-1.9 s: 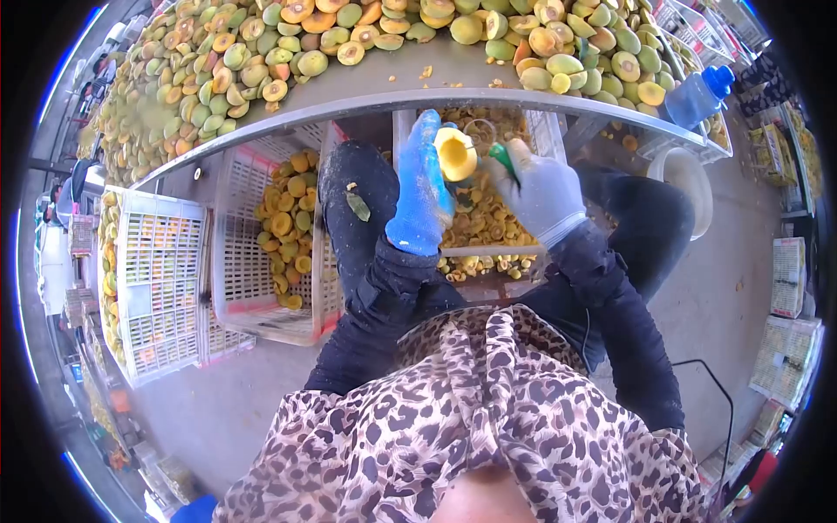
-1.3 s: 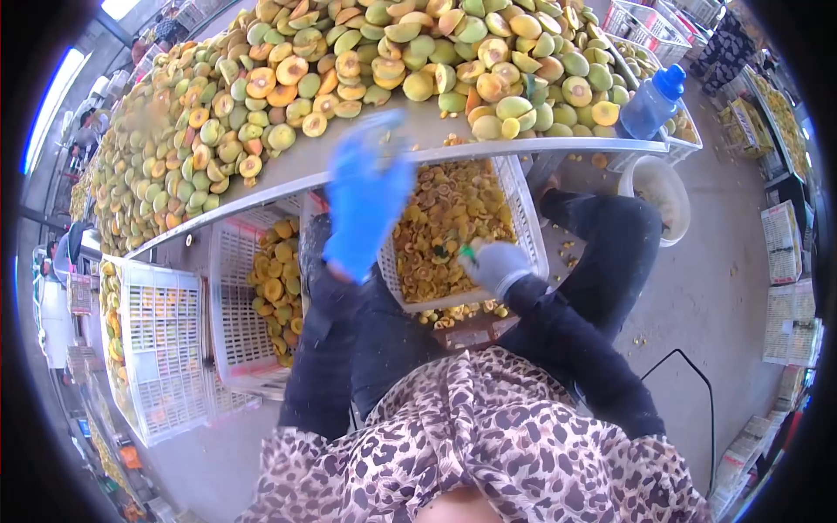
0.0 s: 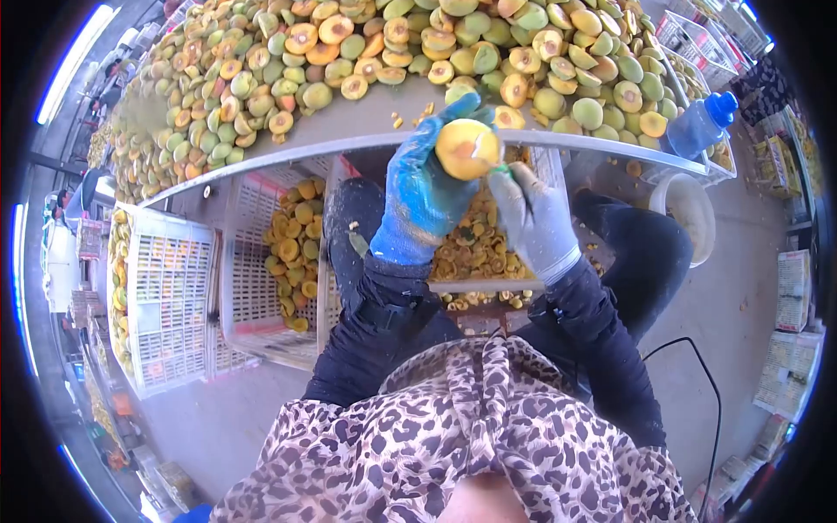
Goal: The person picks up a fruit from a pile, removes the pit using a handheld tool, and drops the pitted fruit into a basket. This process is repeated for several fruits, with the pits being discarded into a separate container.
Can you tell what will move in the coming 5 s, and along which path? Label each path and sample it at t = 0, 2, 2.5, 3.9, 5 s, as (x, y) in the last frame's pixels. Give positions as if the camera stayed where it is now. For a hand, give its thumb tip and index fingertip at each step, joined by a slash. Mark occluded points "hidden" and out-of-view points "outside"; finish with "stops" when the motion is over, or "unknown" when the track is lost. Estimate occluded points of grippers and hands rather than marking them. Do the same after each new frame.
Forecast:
green-handled pitting tool: (498, 167) (505, 226) (519, 194) (481, 231) (492, 249)
yellow peach half: (467, 148) (433, 209) hidden hidden hidden
yellow-green peach half: (460, 94) (460, 94) (460, 94) (453, 211) (431, 203)
left hand: (426, 121)/(469, 105) (406, 180)/(431, 176) (353, 174)/(355, 181) (448, 174)/(470, 157) (399, 169)/(446, 170)
right hand: (496, 179)/(497, 185) (488, 225)/(509, 224) (515, 197)/(531, 199) (466, 235)/(488, 237) (488, 224)/(484, 269)

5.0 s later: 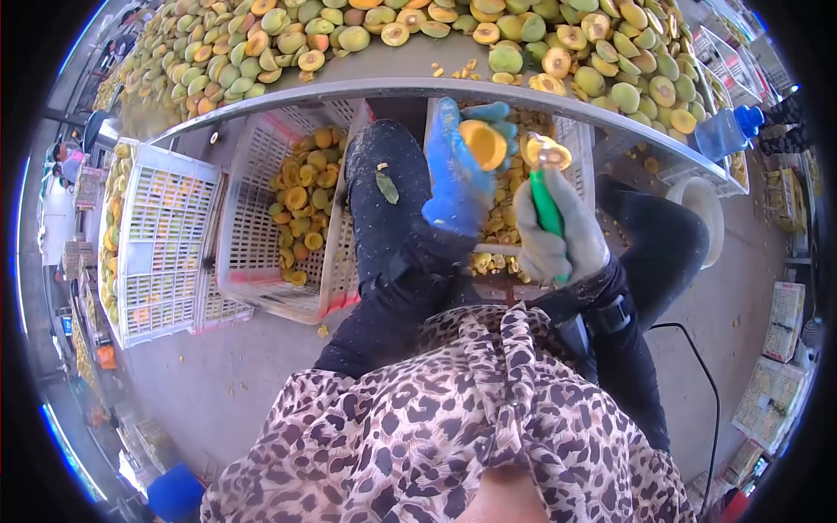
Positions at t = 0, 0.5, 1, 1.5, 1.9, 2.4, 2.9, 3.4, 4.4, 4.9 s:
green-handled pitting tool: (543, 196) (548, 161) (512, 217) (559, 158) (553, 153) (540, 214) (559, 151) (571, 177) (549, 110) (545, 150)
yellow-green peach half: (480, 144) (471, 174) hidden hidden hidden hidden hidden hidden hidden hidden
yellow peach half: (547, 85) (547, 85) (559, 82) (527, 61) (548, 127) (536, 160) (497, 145) (380, 142) hidden hidden
green-skinned peach half: (505, 59) (505, 59) (505, 59) (505, 59) (505, 59) (505, 59) (505, 59) (505, 59) (512, 75) (522, 124)
left hand: (452, 104)/(499, 114) (450, 120)/(451, 134) (558, 82)/(541, 64) (502, 45)/(515, 42) (523, 87)/(550, 79) (516, 99)/(533, 111) (467, 107)/(488, 107) (366, 123)/(359, 120) (491, 31)/(533, 58) (509, 72)/(534, 83)
right hand: (542, 170)/(531, 216) (542, 169)/(559, 179) (508, 219)/(525, 224) (555, 165)/(555, 176) (550, 159)/(542, 168) (543, 188)/(530, 235) (550, 156)/(563, 169) (564, 174)/(578, 183) (551, 120)/(550, 129) (538, 155)/(539, 163)

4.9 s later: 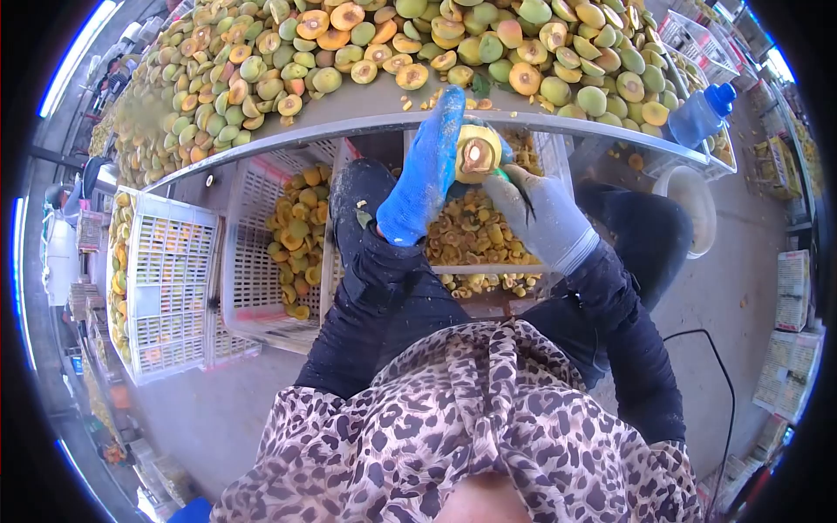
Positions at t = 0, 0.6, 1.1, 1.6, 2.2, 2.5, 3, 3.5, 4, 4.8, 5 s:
green-handled pitting tool: (501, 174) (498, 182) (512, 237) (533, 172) (480, 207) (516, 186) (479, 176) (493, 195) (483, 203) (481, 200) (511, 212)
green-skinned peach half: (476, 152) (475, 162) (496, 180) (457, 165) (466, 171) (431, 158) (453, 181) (444, 183) (436, 196) (404, 194) (288, 186)
left hand: (453, 107)/(484, 109) (434, 116)/(477, 118) (454, 124)/(492, 150) (437, 136)/(452, 131) (455, 142)/(469, 135) (390, 134)/(412, 126) (466, 193)/(449, 159) (421, 182)/(438, 161) (427, 189)/(419, 165) (404, 202)/(389, 171) (306, 182)/(291, 158)
right hand: (492, 180)/(499, 186) (494, 192)/(489, 212) (510, 206)/(514, 264) (518, 179)/(526, 186) (476, 217)/(488, 240) (507, 199)/(531, 204) (477, 185)/(503, 183) (478, 204)/(494, 210) (478, 215)/(498, 216) (477, 207)/(498, 211) (502, 215)/(523, 220)

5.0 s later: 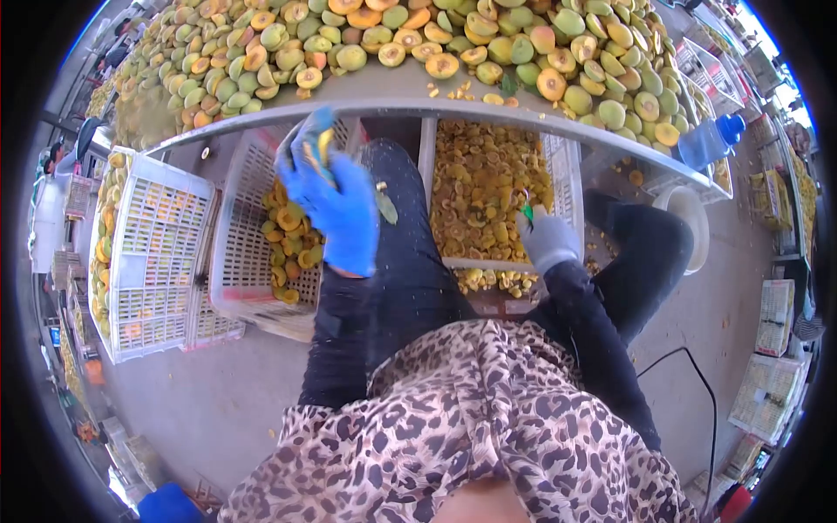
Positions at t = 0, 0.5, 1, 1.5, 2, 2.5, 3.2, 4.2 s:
green-handled pitting tool: (527, 211) (500, 208) (509, 120) (517, 188) (533, 215) (565, 180) (527, 205) (556, 153)
yellow-orange peach half: (442, 64) (448, 58) (482, 86) (497, 138) (517, 157) (496, 135) hidden hidden
orange peach half: (551, 84) (551, 84) (551, 84) (551, 84) (551, 84) (551, 84) (551, 84) (542, 129)
left hand: (340, 150)/(327, 122) (448, 61)/(432, 50) (475, 60)/(490, 59) (483, 98)/(494, 93) (491, 104)/(532, 141) (475, 104)/(500, 109) (453, 86)/(444, 68) (537, 102)/(546, 100)
right hand: (520, 212)/(537, 220) (494, 211)/(509, 210) (503, 126)/(507, 136) (513, 165)/(517, 216) (530, 187)/(528, 245) (565, 151)/(555, 192) (524, 205)/(536, 213) (552, 157)/(552, 166)

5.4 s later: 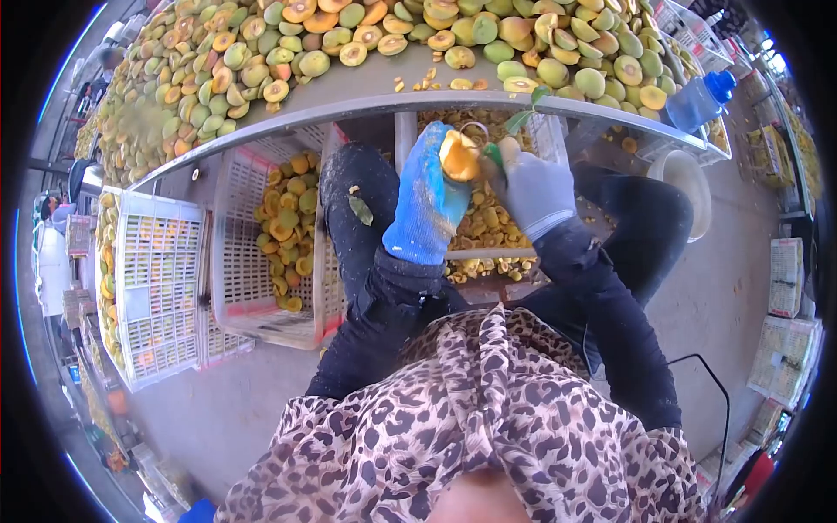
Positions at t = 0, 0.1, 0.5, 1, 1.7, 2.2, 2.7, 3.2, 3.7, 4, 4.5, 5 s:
green-handled pitting tool: (492, 152) (494, 152) (499, 195) (525, 178) (537, 159) (517, 201) (492, 205) (510, 230) (531, 207) (497, 161) (509, 195) (520, 168)
pale yellow-green peach half: (521, 85) (521, 85) (521, 85) (517, 73) (502, 133) (492, 184) (472, 178) (491, 174) (456, 156) (462, 163) hidden hidden
left hand: (459, 158)/(451, 138) (455, 161)/(445, 142) (453, 74)/(443, 53) (530, 74)/(520, 59) (463, 95)/(504, 93) (466, 116)/(519, 154) (425, 121)/(478, 133) (477, 112)/(513, 143) (426, 122)/(465, 118) (435, 140)/(445, 131) (419, 73)/(407, 57) (475, 43)/(477, 46)
right hand: (490, 158)/(510, 161) (497, 159)/(516, 164) (498, 195)/(513, 201) (518, 188)/(525, 190) (534, 168)/(535, 166) (508, 210)/(522, 202) (493, 202)/(496, 233) (502, 204)/(509, 251) (526, 182)/(527, 219) (491, 165)/(513, 170) (504, 197)/(521, 204) (516, 175)/(522, 175)

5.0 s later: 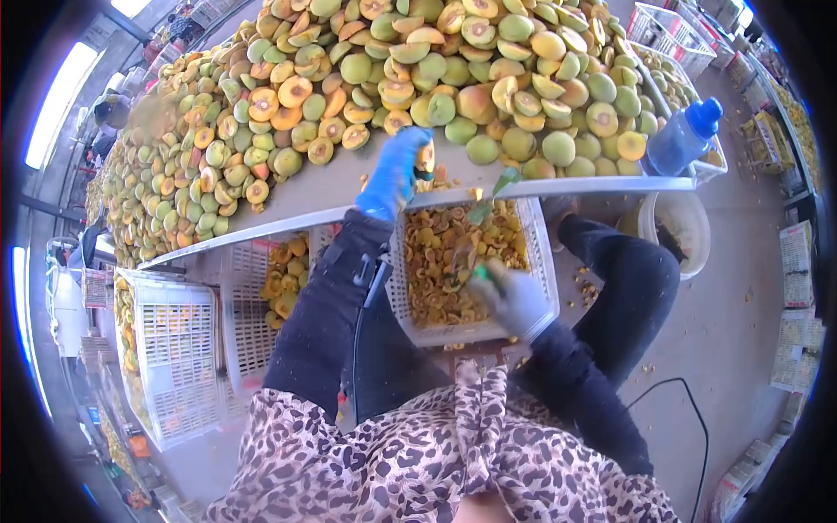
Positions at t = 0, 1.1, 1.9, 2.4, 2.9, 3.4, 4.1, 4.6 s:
green-handled pitting tool: (479, 272) (480, 282) (465, 300) (502, 255) (438, 300) (436, 352) (472, 275) (423, 260)
small orange peach half: (424, 157) (416, 265) hidden hidden hidden hidden hidden hidden
pale green peach half: (483, 149) (483, 149) (483, 149) (458, 165) (416, 278) (407, 312) hidden hidden
pale yellow peach half: (320, 150) (320, 150) (320, 150) (320, 150) (320, 150) (320, 150) (320, 150) (344, 159)
left hand: (426, 138)/(431, 137) (385, 235)/(416, 232) (477, 170)/(480, 137) (459, 151)/(472, 141) (395, 257)/(422, 224) (368, 267)/(428, 284) (278, 194)/(266, 181) (343, 150)/(351, 144)
right hand: (473, 283)/(483, 277) (470, 285)/(475, 304) (462, 302)/(478, 301) (491, 267)/(496, 266) (435, 307)/(448, 324) (434, 329)/(442, 377) (470, 277)/(474, 296) (417, 267)/(423, 272)

